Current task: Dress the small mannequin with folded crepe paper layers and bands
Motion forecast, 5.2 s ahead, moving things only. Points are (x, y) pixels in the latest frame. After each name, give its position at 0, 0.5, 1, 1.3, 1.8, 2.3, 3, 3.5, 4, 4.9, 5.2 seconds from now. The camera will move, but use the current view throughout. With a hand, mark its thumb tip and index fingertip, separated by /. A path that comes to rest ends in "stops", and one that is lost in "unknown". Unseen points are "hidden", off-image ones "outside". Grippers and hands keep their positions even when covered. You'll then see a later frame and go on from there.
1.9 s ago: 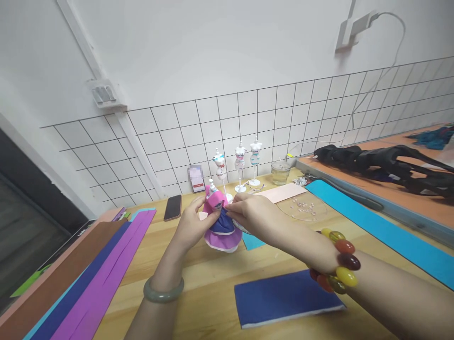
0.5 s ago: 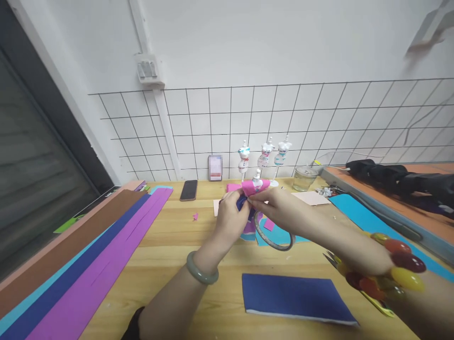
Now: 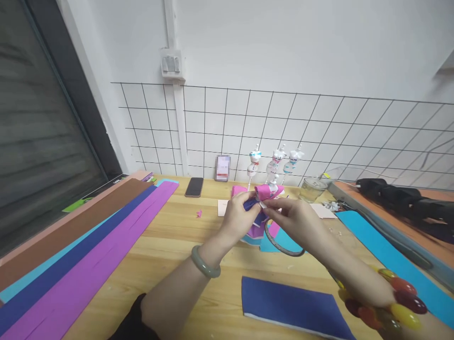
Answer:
thin roll of white double-sided tape: (285, 237) (287, 240) (278, 237) (278, 238) (286, 231) (288, 226) (289, 221) (290, 225) (283, 250) (267, 251) (260, 249)
left hand: (261, 205)/(266, 194) (258, 206)/(262, 195) (259, 207)/(264, 194) (258, 206)/(263, 195) (262, 204)/(262, 195) (262, 204)/(263, 195) (261, 205)/(262, 194) (263, 204)/(262, 197) (255, 202)/(256, 195) (255, 212)/(253, 207) (251, 209)/(250, 206)
right hand: (265, 208)/(260, 209) (265, 210)/(264, 213) (259, 210)/(252, 214) (259, 211)/(252, 214) (268, 206)/(268, 211) (270, 202)/(270, 204) (271, 202)/(272, 204) (272, 207)/(267, 201) (281, 235)/(271, 225) (267, 210)/(262, 208) (271, 213)/(268, 206)

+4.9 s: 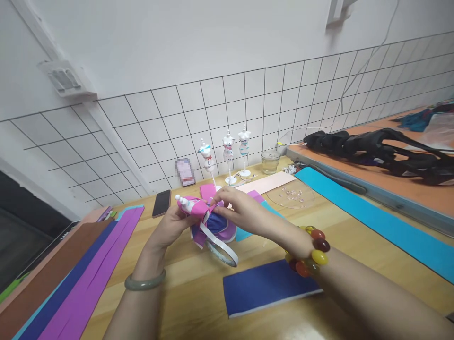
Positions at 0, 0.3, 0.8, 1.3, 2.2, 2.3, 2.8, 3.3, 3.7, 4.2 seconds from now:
small mannequin in pink, navy and purple crepe dress: (208, 217) (208, 217) (209, 212) (210, 212) (209, 214) (208, 214) (208, 216) (210, 218) (210, 225) (211, 228)
thin roll of white double-sided tape: (223, 252) (219, 252) (221, 260) (210, 262) (204, 308) (201, 293) (209, 255) (226, 252) (212, 276) (219, 273)
left hand: (202, 216)/(204, 210) (201, 214)/(202, 209) (207, 210)/(205, 204) (208, 209)/(205, 202) (209, 210)/(208, 202) (209, 210)/(208, 201) (209, 212)/(208, 200) (209, 215)/(210, 205) (209, 228)/(214, 212) (213, 233)/(213, 216)
right hand: (215, 209)/(210, 209) (219, 211)/(214, 205) (211, 240)/(212, 238) (206, 238)/(203, 248) (196, 250)/(208, 235) (196, 248)/(205, 237) (215, 231)/(216, 234) (233, 219)/(239, 232) (233, 220)/(233, 229) (239, 235)/(238, 232)

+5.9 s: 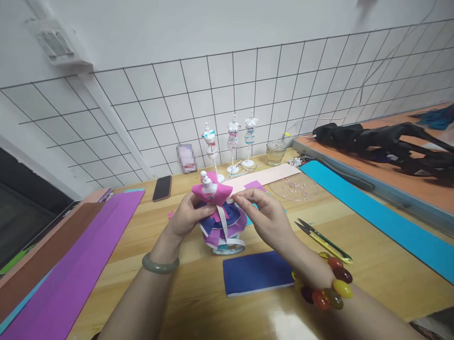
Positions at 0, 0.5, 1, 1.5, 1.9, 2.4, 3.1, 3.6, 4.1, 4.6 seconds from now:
small mannequin in pink, navy and purple crepe dress: (220, 213) (220, 210) (221, 204) (223, 206) (223, 206) (225, 207) (225, 207) stops
thin roll of white double-sided tape: (228, 248) (226, 245) (220, 241) (218, 244) (216, 246) (216, 246) (217, 244) (215, 246) (216, 246) (213, 252)
left hand: (217, 207)/(218, 193) (220, 202)/(217, 186) (219, 195)/(211, 198) (217, 200)/(221, 204) (227, 203)/(219, 203) (229, 205)/(229, 209) (225, 206)/(228, 209) (225, 207)/(227, 211) (224, 210)/(226, 212) (224, 209)/(220, 214)
right hand: (237, 199)/(231, 201) (234, 200)/(238, 191) (235, 197)/(238, 186) (233, 201)/(236, 188) (234, 203)/(239, 190) (237, 204)/(240, 193) (240, 204)/(242, 196) (235, 204)/(239, 203) (238, 205)/(234, 206) (230, 211)/(236, 208)

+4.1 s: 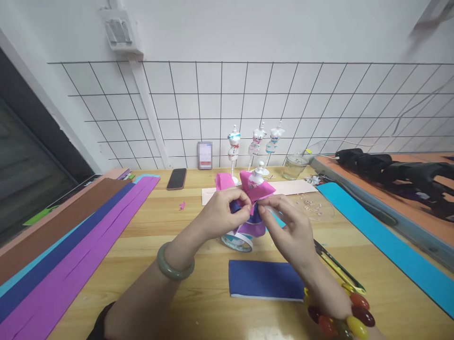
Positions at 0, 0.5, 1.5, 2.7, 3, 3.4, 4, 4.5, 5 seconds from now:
small mannequin in pink, navy and purple crepe dress: (249, 210) (249, 210) (251, 211) (258, 211) (258, 212) (255, 211) (257, 211) stops
thin roll of white double-sided tape: (237, 242) (235, 246) (242, 247) (244, 248) (244, 247) (244, 247) (248, 248) (247, 251) (255, 260)
left hand: (249, 210)/(251, 212) (251, 208)/(245, 213) (252, 211)/(254, 213) (256, 213)/(261, 214) (257, 212)/(259, 214) (255, 212)/(258, 213) (258, 211)/(261, 215) (259, 214)/(263, 219) (261, 217)/(265, 220)
right hand: (262, 208)/(259, 208) (254, 212)/(259, 211) (265, 212)/(259, 207) (269, 212)/(267, 210) (266, 211)/(264, 211) (263, 211)/(259, 208) (263, 220)/(254, 204) (267, 222)/(258, 204) (271, 223)/(261, 205)

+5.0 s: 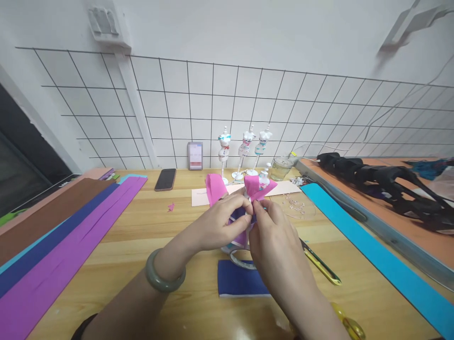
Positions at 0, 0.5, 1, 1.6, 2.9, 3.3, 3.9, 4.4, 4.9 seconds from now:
left hand: (249, 217)/(253, 219) (254, 210)/(252, 220) (252, 224)/(254, 218) (253, 204)/(246, 187) (245, 205)/(245, 188) (242, 206)/(247, 194) (241, 203)/(242, 197) (238, 204)/(235, 203) (246, 214)/(245, 221)
right hand: (259, 222)/(250, 205) (259, 221)/(248, 204) (261, 221)/(249, 207) (250, 229)/(241, 209) (262, 196)/(257, 194) (242, 196)/(242, 197) (270, 176)/(256, 172) (250, 184)/(252, 183) (250, 184)/(251, 184)

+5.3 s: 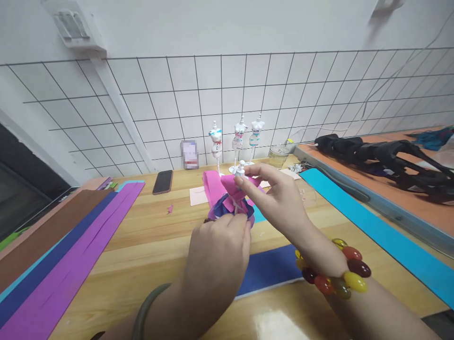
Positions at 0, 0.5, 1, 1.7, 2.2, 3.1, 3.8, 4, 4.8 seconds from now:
small mannequin in pink, navy and purple crepe dress: (234, 206) (233, 210) (233, 211) (231, 211) (228, 209) (220, 212) (218, 221) (219, 225) (222, 231)
thin roll of white double-sided tape: (234, 252) (231, 253) (232, 253) (230, 254) (227, 251) (268, 265) (275, 265) (273, 263) (274, 256)
left hand: (247, 226)/(245, 242) (224, 201)/(229, 186) (234, 201)/(243, 192) (233, 204)/(237, 188) (232, 204)/(245, 188) (227, 204)/(235, 187) (234, 204)/(238, 189) (237, 205)/(239, 192) (236, 213)/(244, 201)
right hand: (238, 179)/(240, 177) (242, 183)/(240, 169) (245, 186)/(244, 169) (258, 212)/(258, 212) (230, 235)/(227, 232) (254, 229)/(261, 244) (257, 223)/(270, 241) (256, 220)/(269, 238) (249, 214)/(261, 229)

